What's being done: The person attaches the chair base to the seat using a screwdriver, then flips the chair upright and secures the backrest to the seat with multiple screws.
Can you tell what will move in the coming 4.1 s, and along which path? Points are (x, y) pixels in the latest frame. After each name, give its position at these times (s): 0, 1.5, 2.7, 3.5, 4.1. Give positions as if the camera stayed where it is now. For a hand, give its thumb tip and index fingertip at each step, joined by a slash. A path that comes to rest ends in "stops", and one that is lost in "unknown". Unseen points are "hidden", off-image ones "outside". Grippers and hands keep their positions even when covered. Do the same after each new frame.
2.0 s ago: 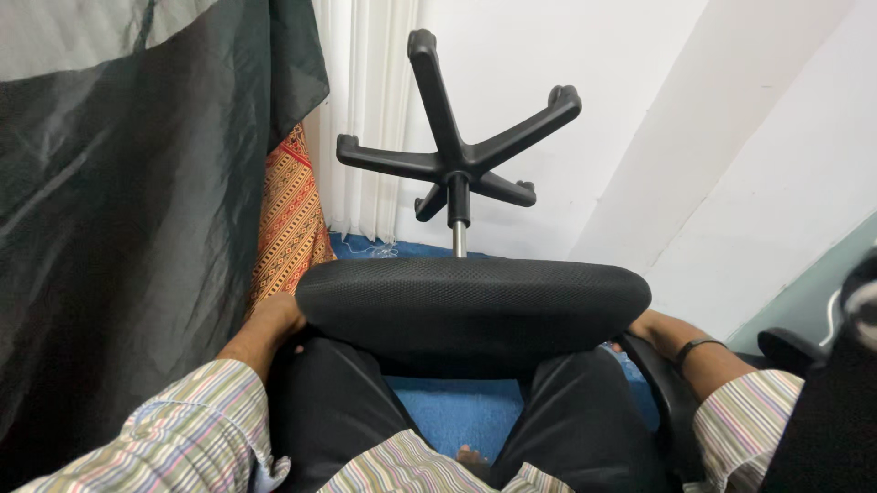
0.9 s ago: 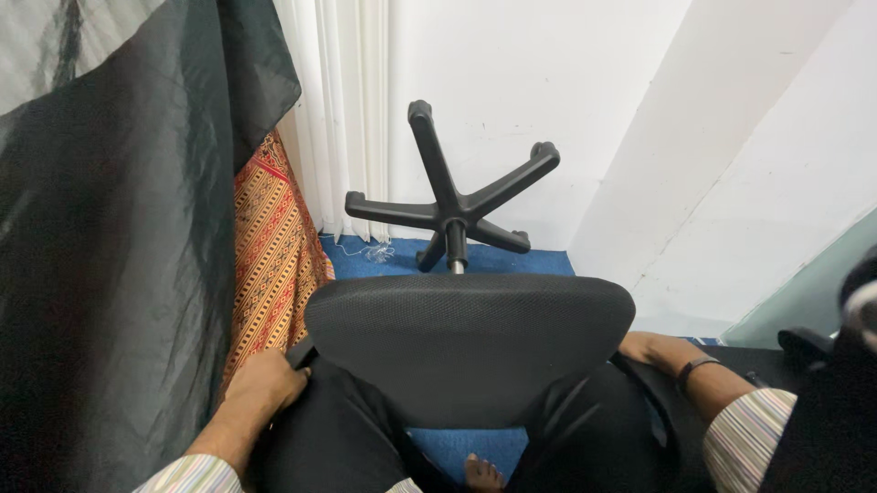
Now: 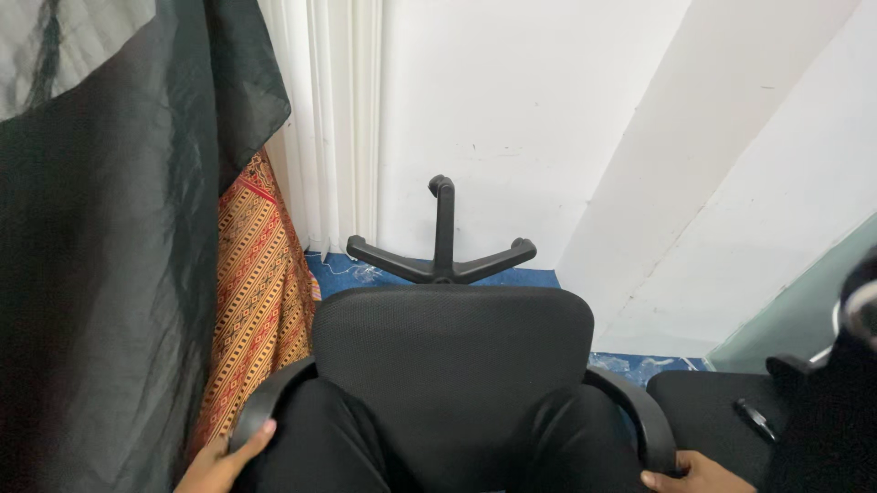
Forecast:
black office chair with armrests and wheeled base: (455, 363) (447, 275) (448, 274) (456, 292) (463, 292)
left hand: (273, 416)/(257, 432) (287, 159)/(256, 181) (292, 184)/(256, 178) (297, 145)/(258, 131) (300, 170)/(284, 172)
right hand: (641, 471)/(655, 482) (613, 211)/(640, 247) (606, 207)/(645, 242) (623, 197)/(661, 190) (627, 205)/(666, 206)

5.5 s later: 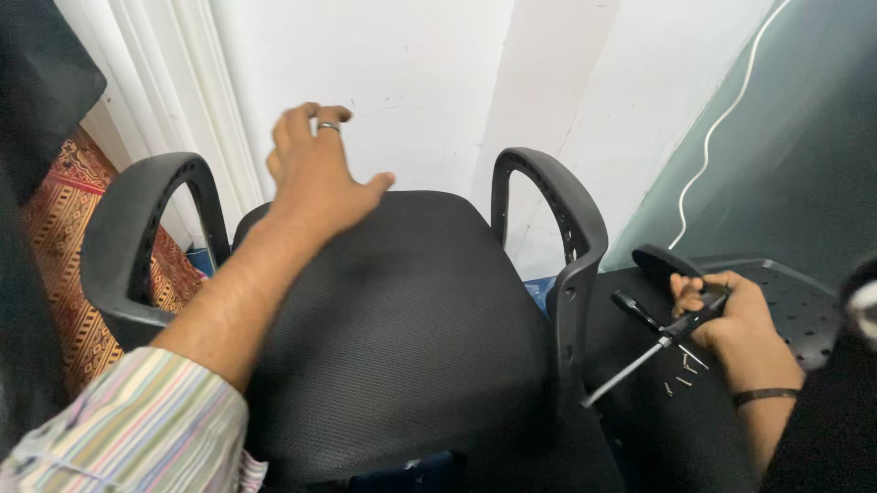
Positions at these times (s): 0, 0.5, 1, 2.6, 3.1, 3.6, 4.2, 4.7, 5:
black office chair with armrests and wheeled base: (391, 336) (391, 336) (391, 336) (391, 336) (391, 336) (391, 336) (347, 398) (359, 379) (369, 383)
black perforated chair backrest: (774, 304) (764, 285) (793, 262) (351, 42) (336, 81) (327, 109) (343, 163) (354, 152) (353, 141)
long black-handled screwdriver: (665, 341) (711, 331) (726, 344) (579, 276) (584, 177) (571, 194) (593, 246) (564, 342) (582, 341)
left hand: (386, 183)/(342, 118) (416, 202)/(379, 145) (428, 173)/(390, 118) outside outside (124, 13)/(103, 31) (105, 198)/(108, 224) (139, 228)/(199, 245) (120, 234)/(187, 246)
right hand: (707, 273)/(674, 274) (809, 320)/(744, 324) (852, 304)/(790, 290) (534, 141)/(526, 172) (516, 26)/(526, 62) (495, 66)/(515, 90) (511, 133)/(531, 160) (531, 241)/(525, 288) (542, 227)/(530, 275)

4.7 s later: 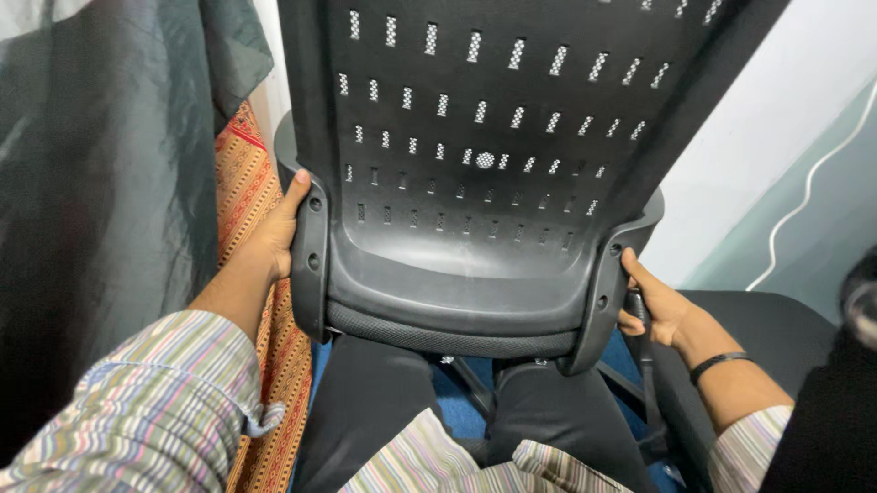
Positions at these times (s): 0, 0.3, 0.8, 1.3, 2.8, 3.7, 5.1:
black office chair with armrests and wheeled base: (449, 337) (461, 340) (456, 308) (469, 310) (482, 308) stops
black perforated chair backrest: (486, 137) (491, 126) (467, 69) (476, 51) (474, 48) (482, 52) (465, 48)
long black-handled screwdriver: (645, 349) (666, 351) (667, 326) (670, 331) (661, 337) hidden (680, 295)
left hand: (303, 173)/(334, 198) (296, 173)/(327, 197) (435, 150)/(406, 115) (500, 141)/(488, 124) (502, 96)/(472, 111) (511, 95)/(472, 111) (499, 89)/(473, 108)
right hand: (628, 247)/(613, 291) (643, 235)/(621, 279) (620, 227)/(615, 259) (620, 221)/(620, 263) (616, 223)/(606, 260) (707, 377)/(710, 381) (630, 199)/(646, 194)

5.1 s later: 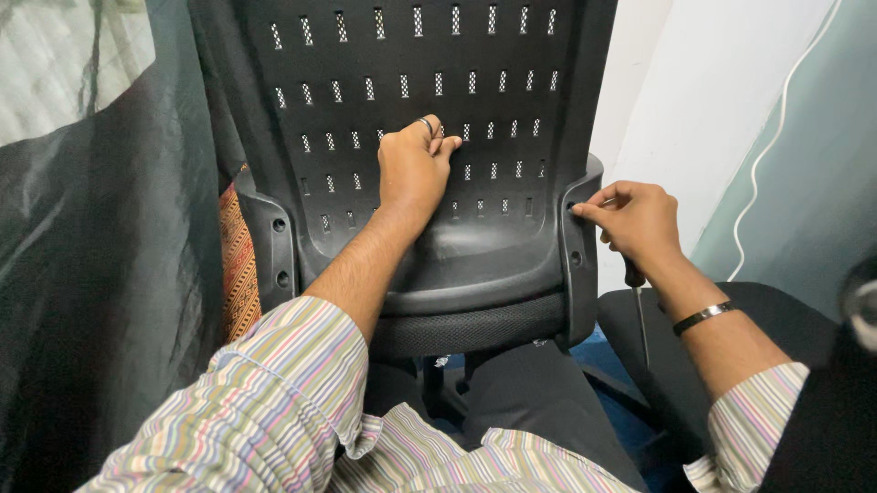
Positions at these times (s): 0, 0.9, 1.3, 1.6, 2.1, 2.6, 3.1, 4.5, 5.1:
long black-handled screwdriver: (637, 288) (617, 282) (635, 286) (630, 271) (709, 179) (664, 242) (664, 254) (648, 243) (652, 243)
right hand: (578, 211)/(591, 206) (574, 209)/(576, 207) (575, 208)/(583, 206) (634, 183)/(634, 179) (829, 159)/(828, 153) (698, 270)/(714, 232) (702, 278)/(723, 258) (686, 270)/(704, 255) (680, 272)/(686, 249)

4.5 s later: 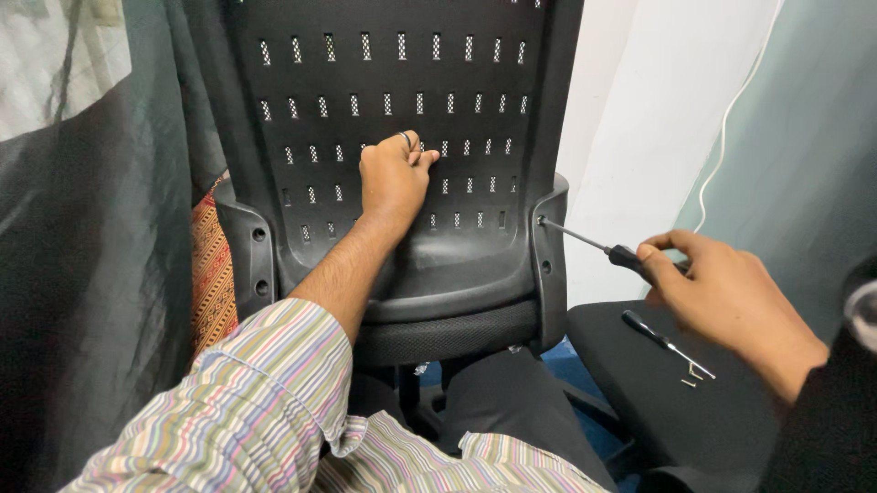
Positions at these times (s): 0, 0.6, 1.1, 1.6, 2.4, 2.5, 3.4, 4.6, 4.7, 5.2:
black perforated chair backrest: (400, 116) (402, 117) (406, 115) (408, 114) (408, 110) (407, 109) (401, 106) (431, 26) stops
long black-handled screwdriver: (614, 253) (617, 253) (607, 271) (617, 263) (623, 262) (618, 257) (615, 256) (622, 247) (613, 243) (613, 240)
small metal screw: (543, 220) (545, 222) (548, 221) (550, 218) (551, 217) (549, 217) (548, 212) (558, 203) stops
left hand: (431, 150)/(407, 167) (434, 151)/(411, 167) (435, 146)/(413, 165) (438, 143)/(416, 162) (440, 144)/(419, 159) (441, 144)/(419, 160) (439, 147)/(417, 146) (541, 98)/(576, 52) stops
right hand: (649, 277)/(665, 265) (642, 279)/(648, 259) (639, 290)/(631, 277) (641, 290)/(630, 261) (650, 304)/(644, 267) (641, 282)/(642, 261) (633, 291)/(627, 259) (638, 283)/(625, 250) (631, 275)/(621, 248) (633, 279)/(617, 241)

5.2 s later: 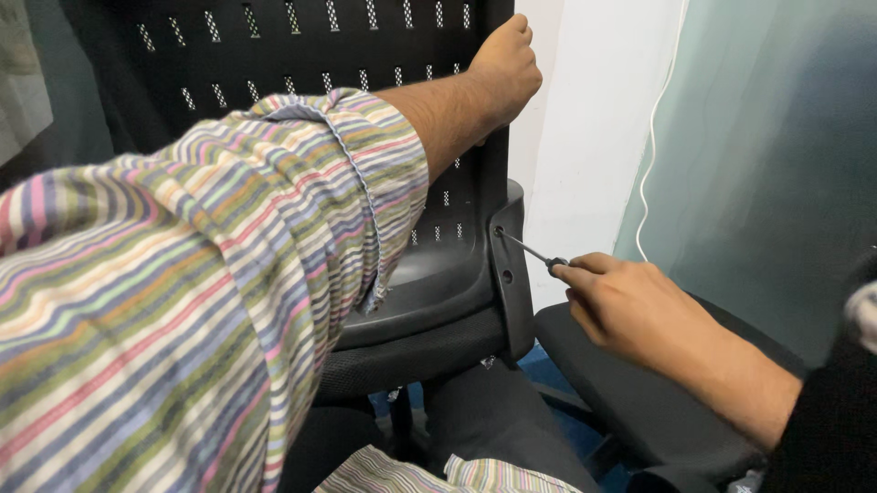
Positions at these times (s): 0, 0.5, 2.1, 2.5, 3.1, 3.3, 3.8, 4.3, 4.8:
black office chair with armrests and wheeled base: (404, 360) (404, 360) (404, 360) (404, 360) (395, 377) (399, 374) (382, 377) (357, 380) (338, 386)
black perforated chair backrest: (356, 71) (352, 70) hidden (362, 215) (362, 215) (381, 219) (383, 188) (379, 165) (376, 165)
long black-handled screwdriver: (554, 266) (547, 280) (704, 372) (665, 380) (669, 364) (677, 328) (584, 249) (311, 243) (219, 249)
small metal screw: (648, 390) (648, 390) (648, 390) hidden hidden hidden (540, 280) (250, 302) (176, 297)
right hand: (577, 302)/(558, 266) (559, 301)/(552, 272) (689, 394)/(701, 390) (663, 397)/(676, 390) (658, 358)/(668, 351) (649, 336)/(658, 334) (557, 282)/(561, 280) (290, 296)/(297, 289) (207, 287)/(221, 284)

